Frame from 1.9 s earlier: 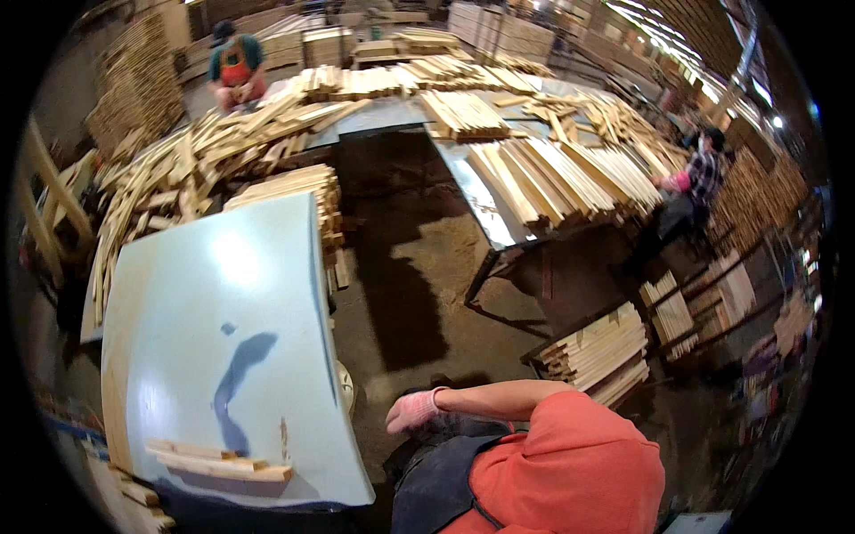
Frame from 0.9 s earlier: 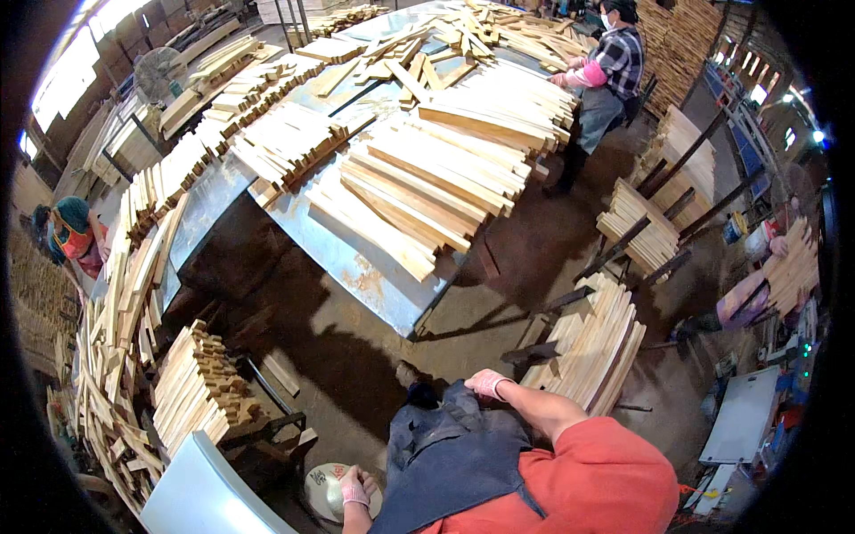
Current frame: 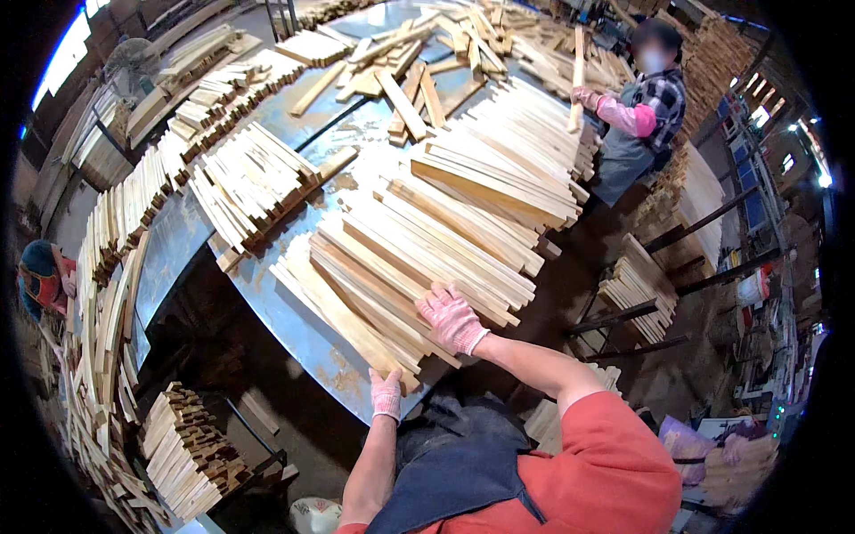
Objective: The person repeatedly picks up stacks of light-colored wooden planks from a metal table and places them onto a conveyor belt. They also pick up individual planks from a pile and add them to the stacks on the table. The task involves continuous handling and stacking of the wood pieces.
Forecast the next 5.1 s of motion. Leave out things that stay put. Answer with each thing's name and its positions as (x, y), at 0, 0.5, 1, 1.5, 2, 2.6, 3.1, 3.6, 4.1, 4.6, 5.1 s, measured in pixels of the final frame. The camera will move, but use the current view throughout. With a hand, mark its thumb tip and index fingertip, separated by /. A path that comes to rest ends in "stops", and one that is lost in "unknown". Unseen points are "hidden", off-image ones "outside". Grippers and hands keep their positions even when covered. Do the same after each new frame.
bundle of light wooden planks: (370, 286) (385, 284) (402, 275) (414, 268) (304, 311) (238, 467) (210, 499) outside outside outside outside
left hand: (396, 368)/(377, 364) (401, 361)/(385, 360) (443, 308)/(407, 310) (455, 293)/(409, 304) (349, 359)/(295, 374) (283, 511)/(261, 516) (234, 531)/outside outside outside outside (407, 513)/(419, 500)
right hand: (430, 326)/(422, 299) (444, 311)/(436, 279) (465, 235)/(471, 231) (448, 233)/(466, 239) (339, 277)/(367, 280) (230, 466)/(250, 446) (190, 494)/(197, 475) outside/(192, 515) outside outside outside

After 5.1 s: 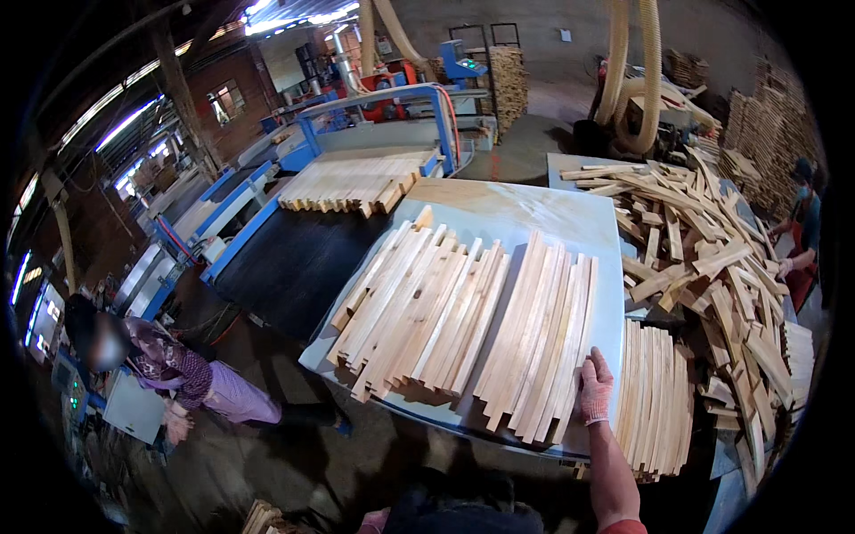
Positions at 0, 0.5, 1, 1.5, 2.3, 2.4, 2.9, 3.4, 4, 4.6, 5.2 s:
bundle of light wooden planks: (542, 335) (551, 330) (559, 326) (554, 318) (564, 317) (560, 318) (562, 321) (558, 321) (554, 325) (552, 329) (548, 329)
left hand: (392, 503)/(388, 512) (386, 467)/(385, 475) (359, 481)/(357, 475) (350, 466)/(350, 472) (352, 468)/(354, 471) (351, 467)/(354, 470) (354, 470)/(356, 473) (351, 469)/(353, 471) (349, 475)/(347, 475) stops
right hand: (588, 360)/(594, 349) (587, 319)/(586, 334) (585, 315)/(613, 322) (582, 311)/(611, 315) (590, 312)/(620, 315) (587, 313)/(616, 316) (587, 313)/(617, 317) (584, 313)/(613, 316) (580, 316)/(608, 322) stops

